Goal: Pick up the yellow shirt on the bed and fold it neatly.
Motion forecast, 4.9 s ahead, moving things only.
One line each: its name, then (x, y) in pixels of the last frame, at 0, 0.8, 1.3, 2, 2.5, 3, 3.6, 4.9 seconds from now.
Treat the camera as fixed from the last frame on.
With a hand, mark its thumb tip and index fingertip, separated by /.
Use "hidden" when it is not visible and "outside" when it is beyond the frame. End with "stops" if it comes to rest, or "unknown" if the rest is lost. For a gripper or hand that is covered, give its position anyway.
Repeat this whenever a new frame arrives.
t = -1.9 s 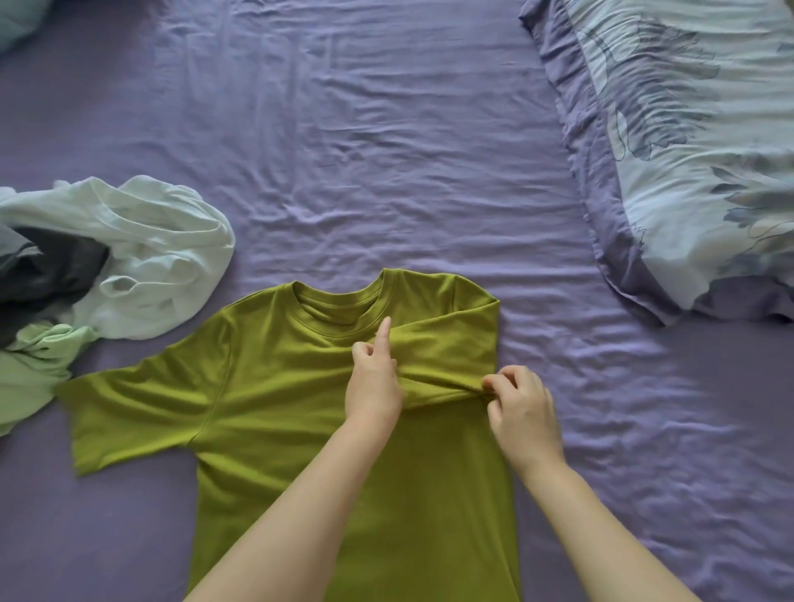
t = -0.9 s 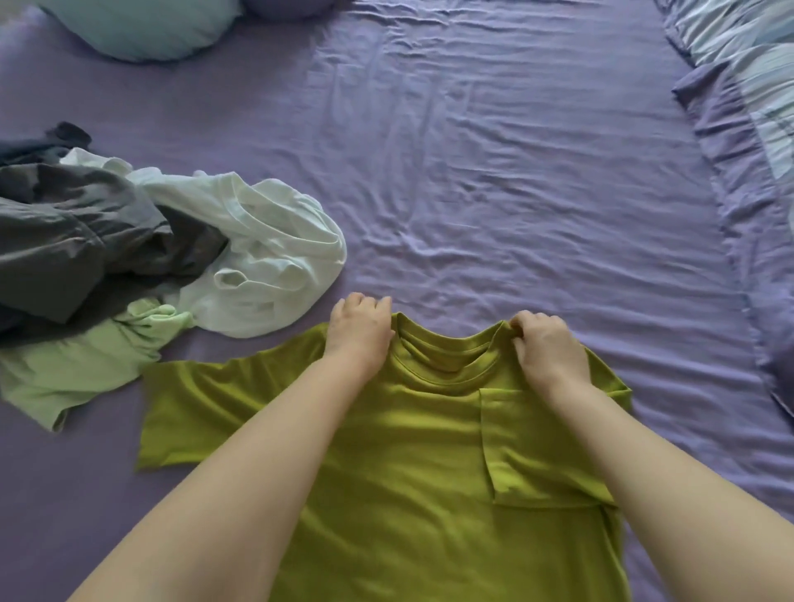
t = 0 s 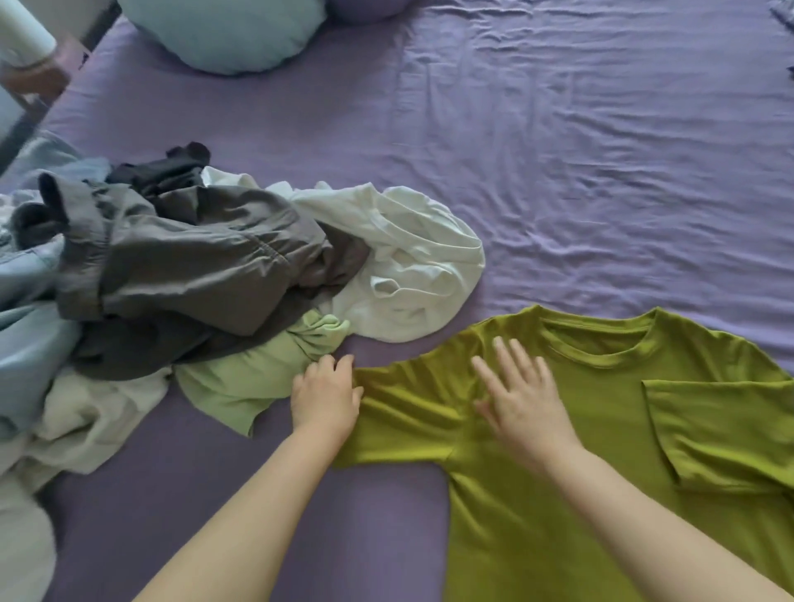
olive-yellow T-shirt: (608, 496) (622, 536) (625, 520) (629, 583) outside outside outside (634, 447)
left hand: (361, 380)/(349, 354) (514, 373)/(516, 377) (500, 459)/(488, 382) (504, 570)/(510, 504) outside outside outside (507, 318)/(489, 343)
right hand: (472, 398)/(474, 355) (534, 420)/(551, 386) (603, 419)/(598, 370) (646, 594)/(619, 540) outside outside outside (692, 343)/(689, 340)

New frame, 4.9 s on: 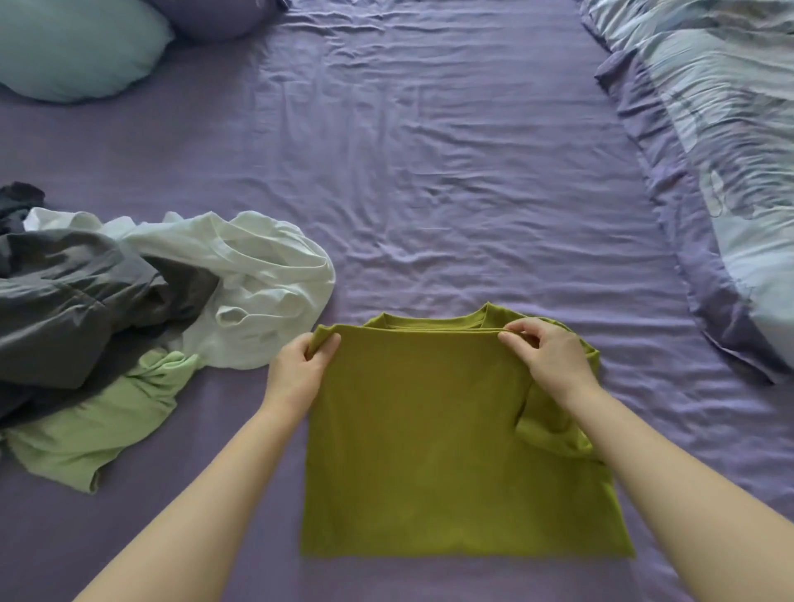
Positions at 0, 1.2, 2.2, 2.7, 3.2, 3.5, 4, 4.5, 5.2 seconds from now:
olive-yellow T-shirt: (453, 437) (457, 439) (442, 429) (406, 425) (387, 430) (385, 419) (394, 421) (522, 300) (524, 305)
left hand: (337, 334)/(328, 359) (424, 342)/(418, 335) (548, 381)/(539, 365) (395, 383)/(396, 366) (318, 409)/(324, 382) (316, 405)/(293, 388) (359, 380)/(365, 372) (472, 248)/(472, 248) (489, 361)/(460, 343)
right hand: (498, 335)/(500, 332) (590, 347)/(586, 343) (554, 387)/(573, 338) (416, 467)/(423, 392) (316, 517)/(303, 476) (379, 468)/(382, 436) (429, 381)/(427, 361) (590, 244)/(589, 229) (592, 341)/(597, 305)

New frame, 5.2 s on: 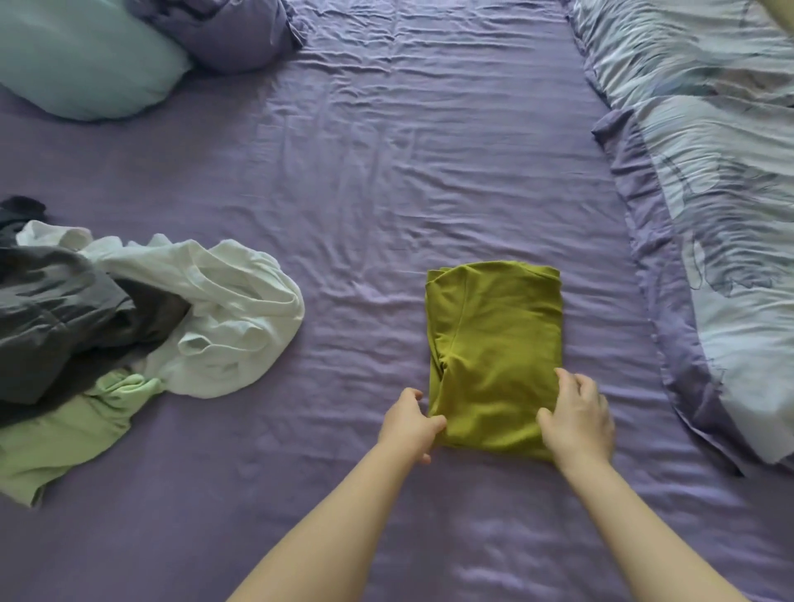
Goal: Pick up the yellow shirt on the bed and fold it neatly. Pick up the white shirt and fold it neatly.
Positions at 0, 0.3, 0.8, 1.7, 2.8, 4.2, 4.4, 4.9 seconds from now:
olive-yellow T-shirt: (494, 357) (522, 359) stops
white T-shirt: (221, 313) (221, 313) (221, 313) (153, 290) hidden hidden hidden hidden
left hand: (442, 417)/(419, 393) (346, 449)/(333, 426) (183, 458)/(179, 434) (108, 349)/(128, 323) unknown
right hand: (550, 408)/(560, 370) (450, 439)/(454, 396) (310, 437)/(319, 396) (167, 281)/(156, 265) unknown

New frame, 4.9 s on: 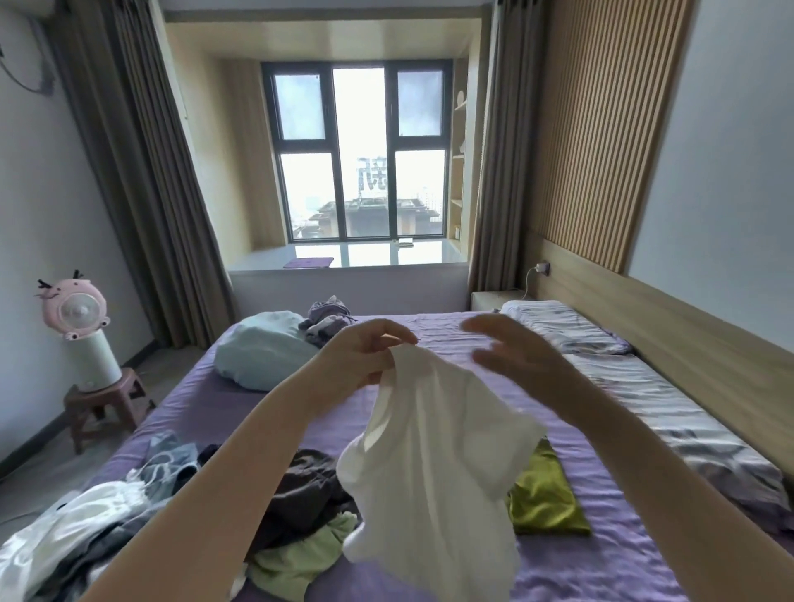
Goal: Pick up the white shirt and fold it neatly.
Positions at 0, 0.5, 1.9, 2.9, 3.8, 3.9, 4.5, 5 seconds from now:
white T-shirt: (434, 478) (424, 478) (413, 536) (490, 586) outside (448, 597) outside (451, 597)
left hand: (408, 354)/(418, 340) (378, 447)/(370, 454) (334, 385)/(332, 393) (368, 449)/(329, 463) (381, 524)/(382, 532) (379, 515)/(373, 529) outside/(439, 589) (494, 524)/(500, 506)
right hand: (467, 360)/(460, 334) (445, 324)/(438, 337) (504, 417)/(504, 412) (565, 438)/(608, 458) (506, 530)/(509, 540) (503, 517)/(514, 530) (526, 564)/(541, 553) (516, 553)/(524, 543)

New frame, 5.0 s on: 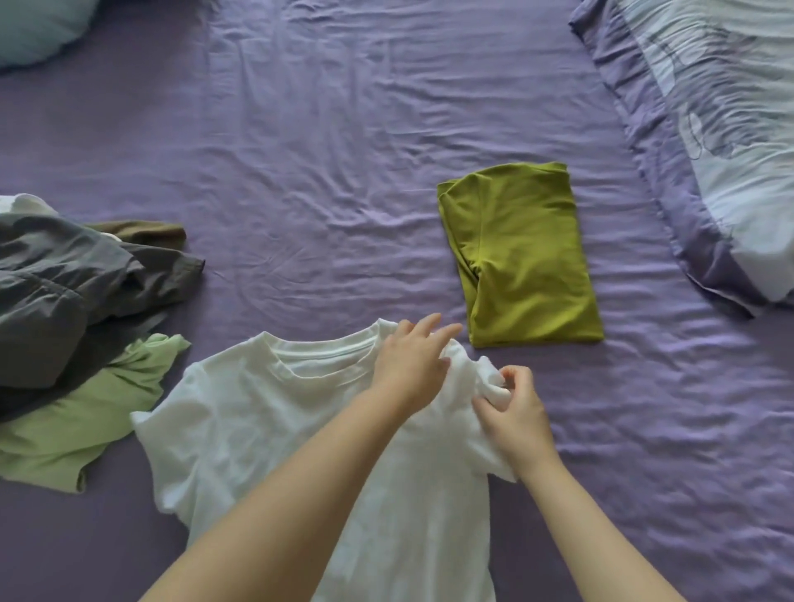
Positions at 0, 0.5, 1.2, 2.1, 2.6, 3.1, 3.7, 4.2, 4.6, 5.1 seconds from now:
white T-shirt: (347, 478) (342, 492) (354, 494) (355, 508) (366, 487) (319, 515) (331, 517) (343, 524) (349, 537) (338, 587)
left hand: (442, 351)/(458, 317) (435, 379)/(442, 354) (395, 348)/(417, 305) (340, 461)/(344, 423) (162, 441)/(150, 379) (178, 473)/(181, 422) (134, 434)/(113, 448) (156, 471)/(154, 451) (154, 525)/(122, 511) outside
right hand: (474, 397)/(492, 381) (503, 400)/(507, 360) (513, 421)/(552, 390) (414, 471)/(405, 419) (254, 460)/(244, 418) (194, 467)/(207, 407) (191, 470)/(216, 417) (201, 511)/(222, 444) (231, 574)/(248, 496) outside

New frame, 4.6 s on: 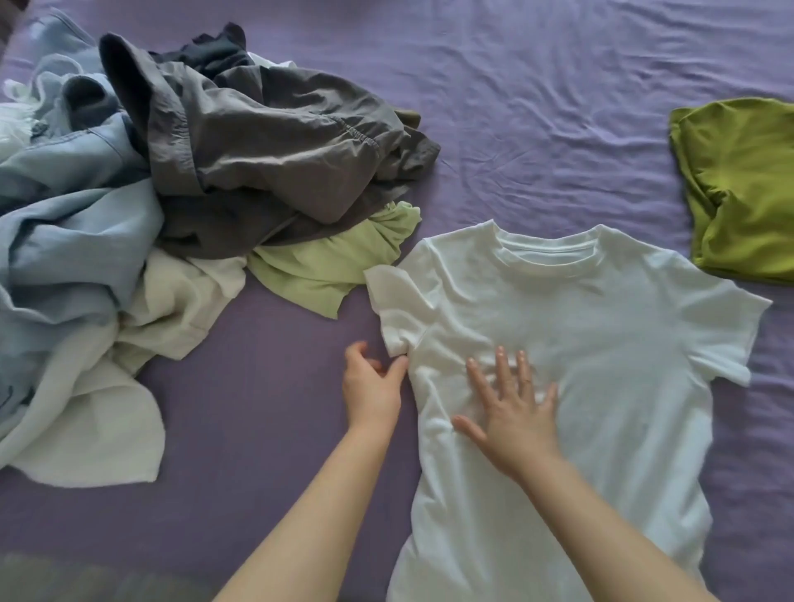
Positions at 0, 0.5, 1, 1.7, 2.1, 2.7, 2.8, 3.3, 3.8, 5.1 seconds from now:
white T-shirt: (558, 410) (568, 437) (563, 436) (577, 443) (597, 462) (572, 434) (572, 434) (559, 397) (561, 378) (561, 366)
left hand: (403, 355)/(366, 342) (462, 545)/(450, 521) outside (619, 551)/(628, 502) (625, 579)/(653, 531) (633, 532)/(643, 488) (629, 500)/(637, 456) (682, 325)/(679, 307) (703, 272)/(661, 255) (402, 289)/(391, 287)
right hand: (454, 412)/(472, 354) (470, 542)/(472, 473) (512, 587)/(508, 524) (701, 600)/outside outside (729, 569)/(713, 537) (722, 521)/(714, 484) (709, 346)/(743, 338) (707, 368)/(676, 328) (431, 362)/(432, 319)

